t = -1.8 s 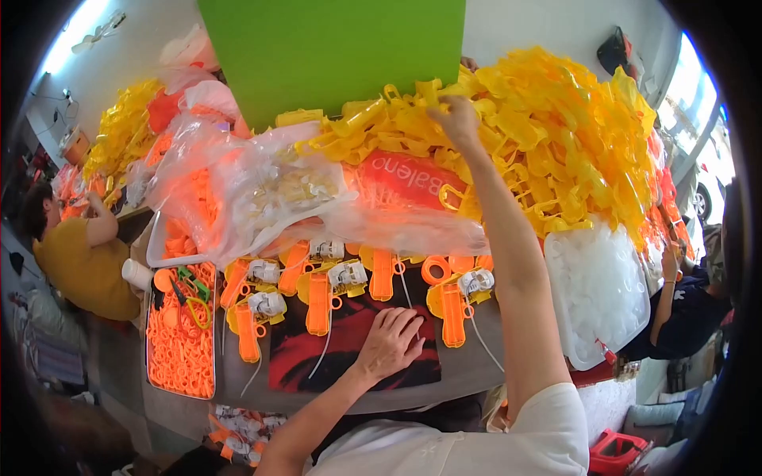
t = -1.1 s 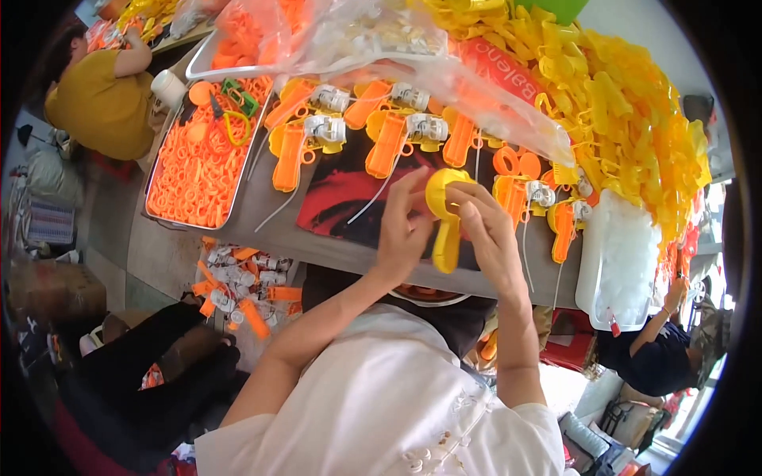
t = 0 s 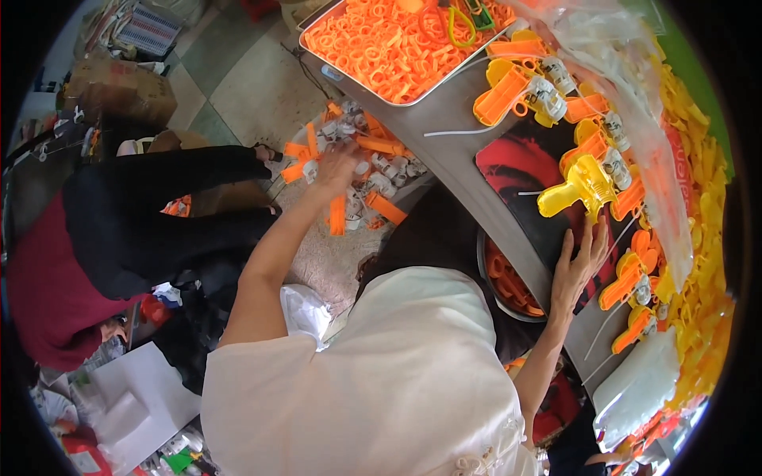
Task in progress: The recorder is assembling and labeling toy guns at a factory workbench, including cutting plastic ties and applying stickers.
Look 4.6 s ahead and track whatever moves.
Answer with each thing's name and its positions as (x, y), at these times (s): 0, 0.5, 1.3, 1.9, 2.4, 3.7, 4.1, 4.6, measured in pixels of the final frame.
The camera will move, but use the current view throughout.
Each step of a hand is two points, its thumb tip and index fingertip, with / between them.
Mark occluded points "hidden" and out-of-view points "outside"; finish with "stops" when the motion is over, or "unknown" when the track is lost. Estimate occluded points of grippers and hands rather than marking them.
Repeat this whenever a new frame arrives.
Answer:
yellow toy gun shell half: (581, 187) (581, 187) (581, 187) (581, 187) (581, 187) (604, 217) (599, 228) (607, 234)
white pump mechanism with tube: hidden (325, 127) (505, 242) (542, 304) (585, 355) (573, 265) (577, 267) (581, 263)
orange battery grip: hidden hidden (502, 245) hidden hidden (629, 329) stops
left hand: (351, 172)/(359, 153) (301, 119)/(320, 112) (477, 249)/(534, 230) (500, 327)/(539, 347) (592, 326)/(604, 304) (586, 201)/(599, 191) (585, 217)/(597, 207) (584, 231)/(589, 223)
right hand: (572, 233)/(591, 214) (579, 235)/(597, 219) (541, 208)/(528, 190) (562, 270)/(548, 260) (589, 321)/(582, 306) (590, 239)/(589, 240) (593, 243)/(591, 245) (607, 266)/(615, 262)

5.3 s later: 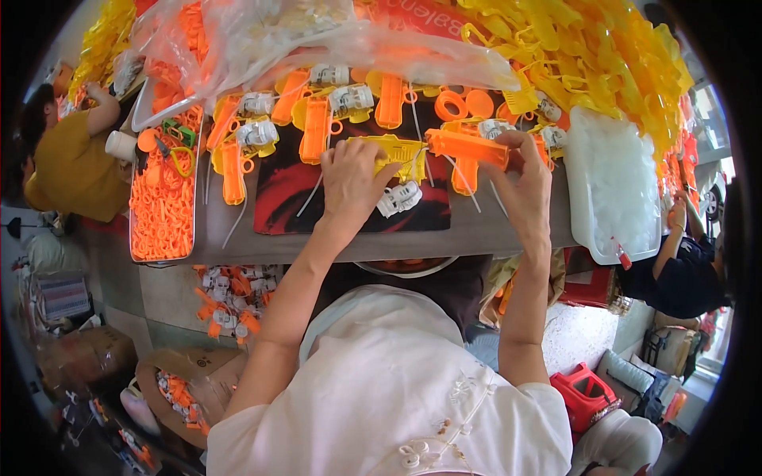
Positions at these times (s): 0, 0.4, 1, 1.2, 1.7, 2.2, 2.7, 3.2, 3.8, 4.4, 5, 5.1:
yellow toy gun shell half: (399, 156) (360, 153) (360, 153) (360, 153) (360, 153) (360, 153) (360, 153) (360, 153) (360, 153) (386, 170) (395, 188) (397, 183)
white pump mechanism with tube: (399, 199) (399, 199) (399, 199) (399, 199) (395, 198) (399, 192) (398, 192) (398, 192) (397, 191) (418, 181) (417, 169) (414, 164)
orange battery grip: (468, 148) (478, 165) (405, 151) (351, 179) (356, 176) (358, 170) (358, 166) (356, 166) (361, 162) (366, 178) hidden hidden
left hand: (389, 161)/(383, 157) (423, 152)/(429, 133) (371, 191)/(374, 171) (354, 182)/(342, 153) (375, 199)/(366, 176) (371, 191)/(372, 168) (373, 191)/(374, 168) (371, 184)/(367, 166) (374, 186)/(374, 166) (377, 177)/(373, 164) (398, 177)/(408, 148) (396, 173)/(403, 143)
right hand: (487, 165)/(502, 143) (505, 176)/(512, 160) (429, 188)/(414, 169) (386, 236)/(366, 219) (395, 196)/(407, 180) (397, 162)/(395, 149) (394, 156)/(388, 145) (400, 167)/(395, 156) (398, 169)/(396, 159) (414, 194)/(409, 166) (415, 140)/(436, 170) (417, 148)/(433, 172)

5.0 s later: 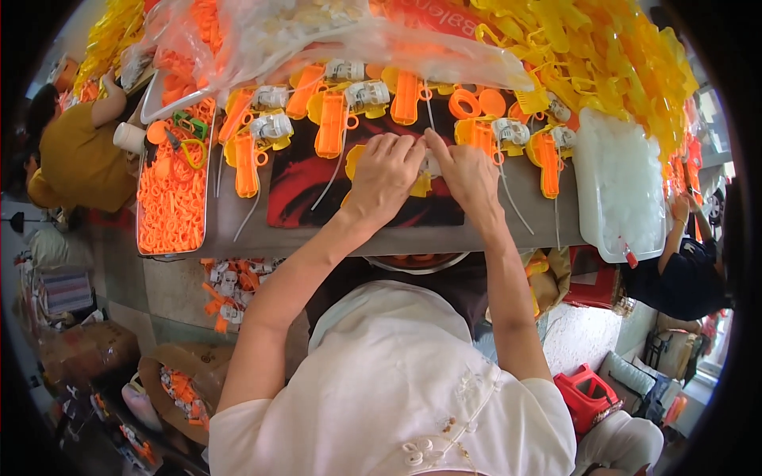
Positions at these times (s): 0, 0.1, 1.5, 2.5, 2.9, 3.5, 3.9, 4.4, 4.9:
yellow toy gun shell half: (411, 181) (413, 176) (411, 160) (412, 160) (408, 160) (407, 178) (404, 178) (372, 150) (390, 164)
white pump mechanism with tube: (430, 164) (427, 158) (398, 145) (405, 141) (410, 142) (412, 163) (404, 161) (395, 158) (411, 165)
orange battery grip: hidden hidden (363, 216) (368, 197) (368, 197) (368, 197) (383, 165) hidden hidden
left hand: (411, 172)/(421, 143) (409, 168)/(417, 138) (396, 159)/(394, 130) (389, 153)/(403, 125) (388, 151)/(407, 127) (391, 155)/(397, 135) (395, 167)/(385, 154) (388, 188)/(395, 171) (388, 180)/(396, 164)
right hand: (429, 136)/(447, 166) (430, 143)/(445, 167) (404, 180)/(404, 167) (410, 180)/(429, 115) (409, 178)/(429, 113) (413, 193)/(422, 144) (415, 194)/(410, 156) (409, 174)/(413, 156) (485, 124)/(490, 114)

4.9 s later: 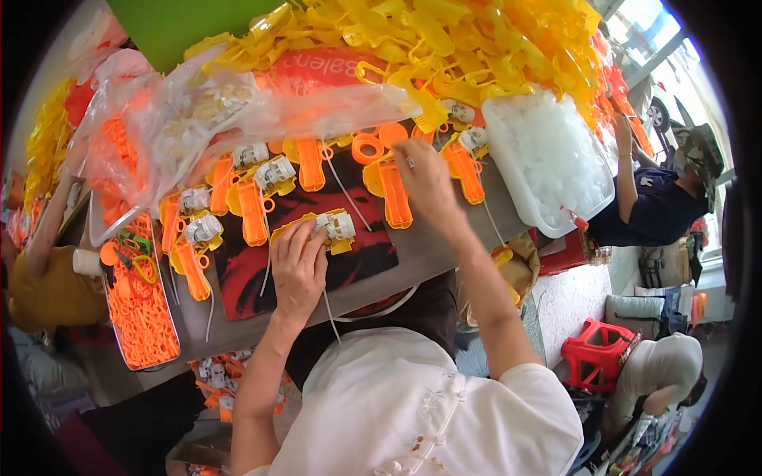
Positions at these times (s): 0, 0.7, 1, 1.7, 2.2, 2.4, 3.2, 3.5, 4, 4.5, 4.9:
yellow toy gun shell half: (316, 233) (313, 233) (314, 235) (313, 220) (316, 224) (312, 224) (313, 226) (306, 235) (307, 247) (325, 197) (325, 197)
white pump mechanism with tube: (336, 226) (334, 225) (335, 225) (328, 208) (328, 213) (328, 213) (325, 215) (323, 221) (327, 235) (348, 177) (348, 177)
orange battery grip: hidden hidden hidden (301, 241) (304, 266) (309, 269) (305, 273) (293, 252) (297, 261) (320, 214) (320, 214)
orange trigger ring: hidden hidden hidden (363, 241) (358, 245) (326, 247) (316, 251) (314, 257) (317, 271) (342, 211) (342, 211)
half-assembled yellow and orange toy gun: (394, 188) (394, 188) (394, 188) (394, 188) (394, 188) (394, 188) (394, 188) (394, 188) (399, 170) (396, 184) (396, 184)
left hand: (319, 247)/(321, 231) (318, 249)/(321, 232) (319, 248)/(322, 232) (321, 241)/(304, 225) (312, 229)/(302, 226) (312, 230)/(301, 226) (318, 231)/(301, 219) (321, 263)/(301, 230) (320, 277)/(299, 243) (333, 257)/(313, 226) (347, 274)/(324, 237)
right hand: (394, 161)/(396, 148) (415, 111)/(405, 102) (404, 108)/(398, 96) (370, 251)/(368, 240) (364, 256)/(364, 244) (337, 253)/(334, 240) (340, 258)/(327, 236) (360, 229)/(361, 204) (371, 201)/(377, 197) (416, 142)/(416, 128) (294, 50)/(300, 50)

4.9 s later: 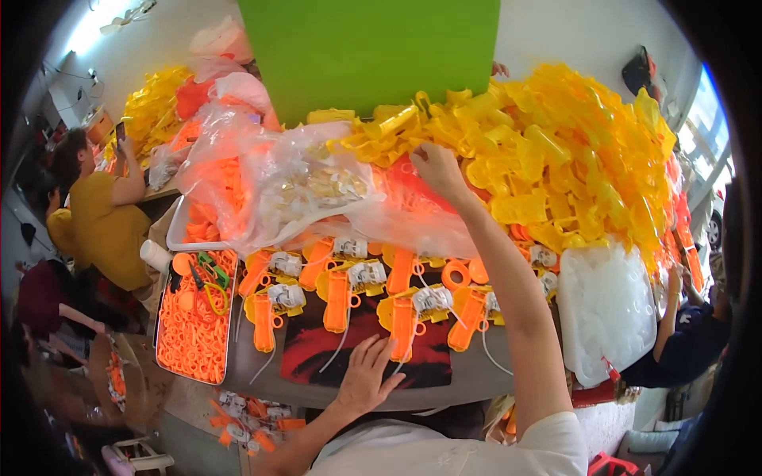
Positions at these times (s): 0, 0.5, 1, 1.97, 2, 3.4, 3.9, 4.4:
yellow plastic gun casing: (381, 140) (362, 135) (333, 172) (333, 172) (333, 172) hidden hidden hidden
yellow toy gun shell half: hidden hidden hidden hidden hidden (385, 359) (357, 358) (334, 350)
left hand: (401, 376)/(392, 341) (408, 379)/(398, 344) (408, 380)/(398, 344) (404, 382)/(395, 347) (404, 383)/(396, 347) (339, 396)/(319, 388) (353, 384)/(352, 367) (352, 390)/(345, 379)
right hand: (411, 158)/(415, 158) (382, 146)/(390, 143) (424, 110)/(434, 111) (433, 128)/(440, 119) (434, 131)/(442, 122) (417, 347)/(412, 330) (384, 339)/(388, 312) (371, 354)/(358, 333)

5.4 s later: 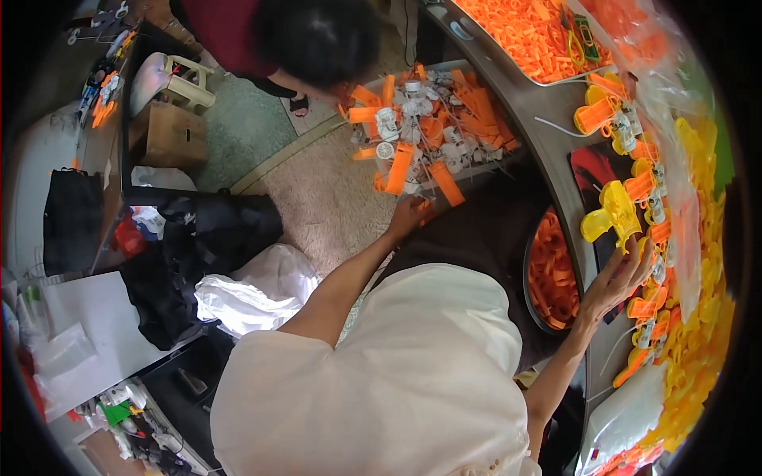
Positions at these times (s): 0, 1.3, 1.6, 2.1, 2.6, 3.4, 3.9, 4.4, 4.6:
white pump mechanism with tube: hidden (449, 148) (504, 208) (495, 241) (494, 243) (517, 231) (549, 250) (626, 280) (625, 287)
orange battery grip: (399, 168) (397, 183) (453, 220) (438, 254) (438, 254) (464, 250) (514, 255) (606, 288) hidden
tray of orange and white mechanisms: (426, 131) (466, 155) (466, 155) (466, 155) (451, 129) (441, 130) (498, 130) stops
left hand: (428, 208)/(420, 202) (434, 143)/(438, 144) (486, 228)/(494, 224) (396, 182)/(372, 149) (386, 174)/(373, 137) (410, 131)/(399, 109) (571, 235)/(594, 227) (627, 279)/(641, 267) (649, 265)/(659, 248)
right hand: (622, 250)/(635, 236) (552, 261)/(555, 249) (522, 223)/(495, 212) (503, 229)/(495, 223) (501, 231)/(493, 221) (521, 237)/(518, 205) (545, 237)/(539, 212) (608, 281)/(623, 264) (642, 293)/(642, 287)

